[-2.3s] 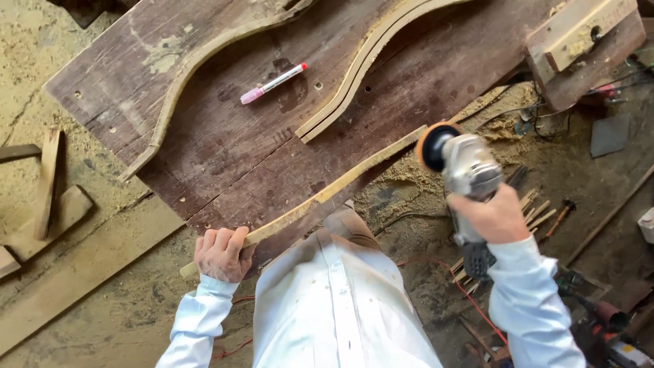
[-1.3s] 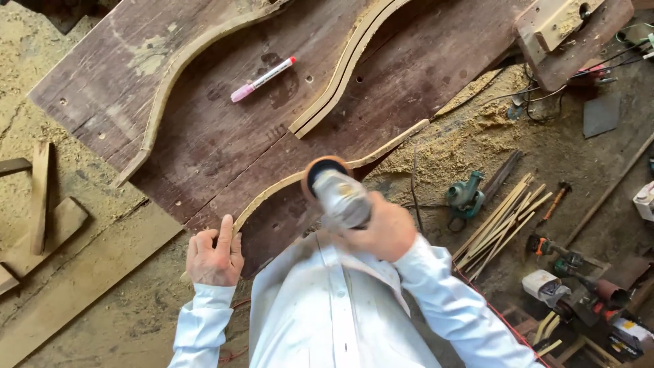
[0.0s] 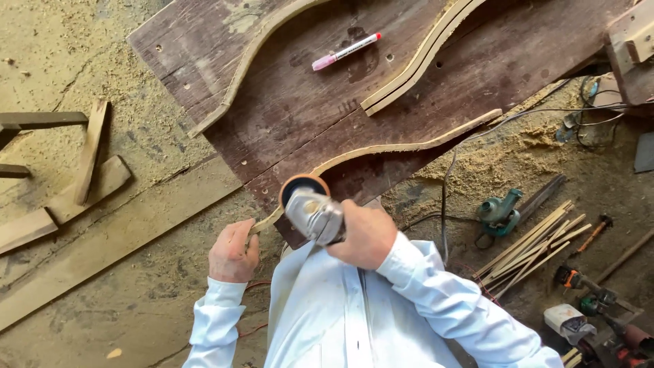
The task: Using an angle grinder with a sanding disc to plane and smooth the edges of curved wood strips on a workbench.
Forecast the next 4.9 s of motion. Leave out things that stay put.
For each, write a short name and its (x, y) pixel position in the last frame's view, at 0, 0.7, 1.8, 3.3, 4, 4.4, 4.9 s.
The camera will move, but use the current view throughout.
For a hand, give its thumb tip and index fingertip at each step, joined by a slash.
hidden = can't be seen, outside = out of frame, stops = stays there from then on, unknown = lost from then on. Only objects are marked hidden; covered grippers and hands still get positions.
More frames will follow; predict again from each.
angle grinder with orange sanding disc: (322, 222) (491, 176) (445, 182) (483, 156) (386, 205) (430, 192) (429, 186)
curved wood strip with darker edge: (356, 153) (360, 151) (343, 169) (353, 167) (352, 181) (361, 173) (362, 170)
left hand: (257, 235)/(253, 219) (259, 241)/(265, 230) (249, 243)/(250, 222) (256, 240)/(259, 221) (270, 240)/(271, 221) (269, 243)/(271, 224) (275, 243)/(276, 224)
right hand: (325, 247)/(345, 223) (455, 192)/(476, 185) (431, 202)/(438, 181) (466, 179)/(473, 178) (376, 228)/(404, 207) (419, 213)/(445, 193) (417, 208)/(444, 186)

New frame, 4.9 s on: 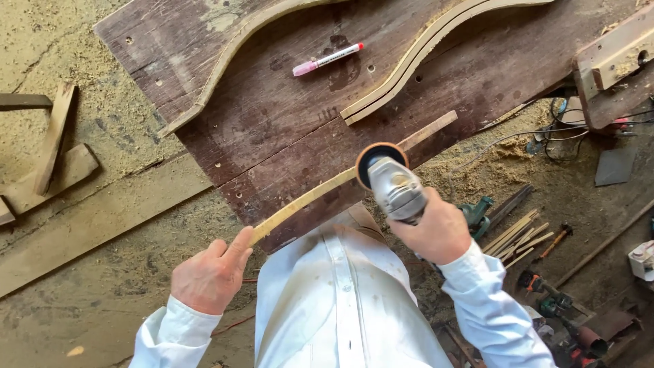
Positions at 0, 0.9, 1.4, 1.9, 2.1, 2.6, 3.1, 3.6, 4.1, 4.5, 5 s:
angle grinder with orange sanding disc: (403, 198) (392, 188) (346, 216) (390, 196) (428, 180) (536, 201) (540, 258) (517, 257) (420, 237) (340, 229) (397, 193)
curved wood strip with darker edge: (339, 179) (338, 180) (338, 180) (337, 178) (336, 179) (161, 160) (357, 144) (370, 134) (341, 170) stops
left hand: (247, 249)/(248, 230) (253, 254)/(252, 234) (250, 253)/(250, 232) (246, 252)/(247, 230) (246, 252)/(247, 231) (296, 208)/(299, 212) (440, 122)/(445, 133) (302, 228)/(288, 207) (245, 249)/(244, 238) (241, 244)/(240, 237) (238, 246)/(239, 238)
right hand: (390, 220)/(417, 199) (379, 211)/(407, 192) (339, 240)/(361, 217) (378, 217)/(403, 197) (412, 203)/(432, 187) (509, 211)/(513, 208) (515, 263)/(525, 260) (494, 260)/(503, 259) (393, 262)/(413, 245) (328, 254)/(341, 231) (382, 213)/(405, 194)

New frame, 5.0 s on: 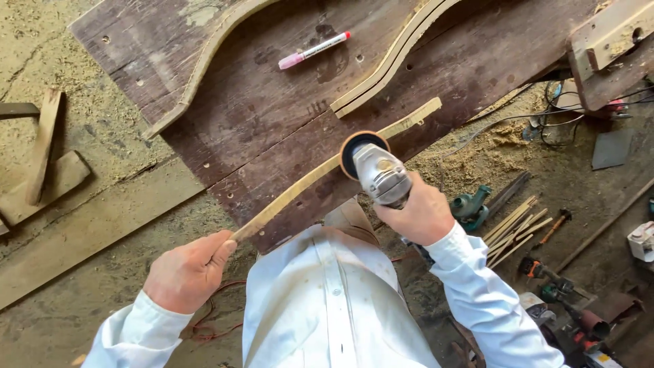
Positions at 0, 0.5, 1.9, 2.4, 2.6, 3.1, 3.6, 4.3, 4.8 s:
angle grinder with orange sanding disc: (388, 184) (439, 163) (384, 176) (348, 203) (386, 176) (457, 170) (331, 212) (481, 102) (365, 198)
curved wood strip with darker edge: (327, 167) (325, 168) (326, 167) (330, 163) (327, 165) (348, 160) (358, 154) (354, 159) (353, 159)
left hand: (228, 247)/(229, 239) (225, 246)/(228, 240) (227, 246)/(230, 238) (225, 243)/(229, 237) (226, 246)/(228, 236) (246, 229)/(240, 223) (255, 195)/(250, 180) stops
right hand: (374, 205)/(397, 185) (417, 180)/(424, 176) (372, 200)/(391, 171) (336, 227)/(347, 198) (374, 201)/(400, 179) (429, 194)/(445, 183) (333, 238)/(352, 215) (451, 128)/(467, 119) (355, 226)/(383, 200)

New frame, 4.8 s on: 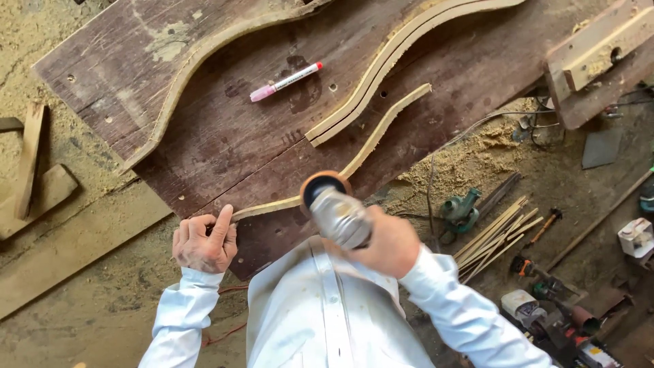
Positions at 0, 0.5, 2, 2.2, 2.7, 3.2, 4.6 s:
angle grinder with orange sanding disc: (344, 224) (423, 160) (383, 216) (376, 212) (475, 189) (539, 184) (408, 253)
curved wood strip with darker edge: (332, 184) (331, 184) (331, 167) (329, 168) (305, 135) (273, 50) (230, 43)
pale curved wood strip: (391, 59) (391, 59) (391, 59) (391, 59) (391, 59) (391, 59) (331, 155)
left hand: (231, 223)/(232, 208) (229, 222)/(233, 208) (240, 229)/(238, 205) (240, 230)/(237, 205) (210, 222)/(204, 203) (172, 59)/(182, 53) (233, 249)/(245, 237)
right hand: (334, 254)/(363, 225) (395, 189)/(420, 176) (363, 248)/(380, 224) (359, 242)/(375, 215) (456, 207)/(454, 199) (515, 198)/(516, 192) (387, 274)/(397, 250)

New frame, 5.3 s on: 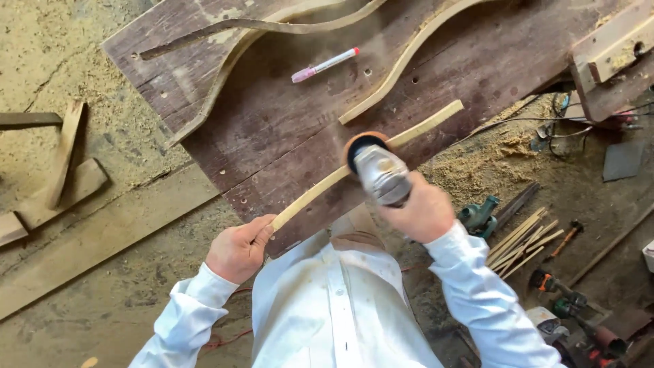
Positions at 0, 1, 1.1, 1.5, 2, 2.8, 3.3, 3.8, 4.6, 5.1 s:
angle grinder with orange sanding disc: (386, 182) (373, 198) (389, 193) (472, 179) (455, 171) (461, 166) (522, 183) (524, 228) (475, 227) (368, 210)
pale curved wood strip: (358, 162) (355, 164) (353, 165) (349, 168) (341, 173) (336, 176) (320, 109) (349, 150) (346, 168) (345, 169)
left hand: (269, 228)/(276, 220) (266, 229)/(273, 220) (266, 229)/(272, 219) (260, 235)/(268, 223) (247, 235)/(253, 226) (246, 237)/(249, 229) (279, 228)/(280, 220) (434, 117)/(438, 120) (263, 249)/(266, 224) (261, 244)/(269, 222)
right hand: (372, 207)/(401, 190) (360, 226)/(384, 202) (376, 218)/(402, 198) (448, 197)/(457, 193) (441, 190)/(447, 180) (455, 184)/(456, 177) (501, 196)/(505, 194) (501, 239)/(507, 234) (453, 245)/(465, 225) (363, 232)/(380, 211)

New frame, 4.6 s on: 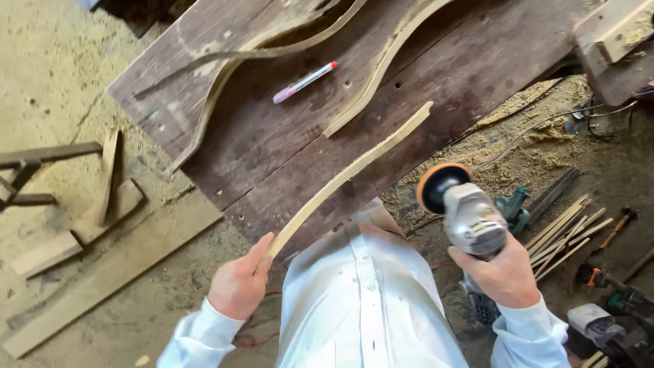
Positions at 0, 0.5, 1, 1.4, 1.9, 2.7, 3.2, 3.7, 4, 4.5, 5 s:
angle grinder with orange sanding disc: (475, 232) (361, 220) (402, 195) (434, 181) (456, 163) (414, 191) (387, 200) (490, 190) (486, 214) (483, 233) (417, 237)
pale curved wood strip: (343, 177) (343, 178) (343, 178) (341, 180) (341, 180) (343, 179) (341, 182) (345, 148) (345, 147) (357, 197) (354, 180)
left hand: (266, 261)/(268, 237) (264, 256)/(271, 235) (263, 254)/(270, 234) (262, 256)/(268, 236) (260, 257)/(266, 236) (260, 256)/(268, 236) (262, 255)/(269, 236) (284, 230)/(276, 212) (275, 225)/(278, 212) (282, 228)/(282, 224) (293, 219)/(288, 207)
right hand: (452, 252)/(466, 230) (356, 242)/(375, 220) (392, 216)/(420, 200) (419, 198)/(425, 185) (436, 186)/(441, 178) (406, 213)/(431, 189) (376, 223)/(408, 203) (463, 209)/(480, 195) (460, 232)/(472, 219) (457, 251)/(469, 238) (396, 262)/(418, 229)

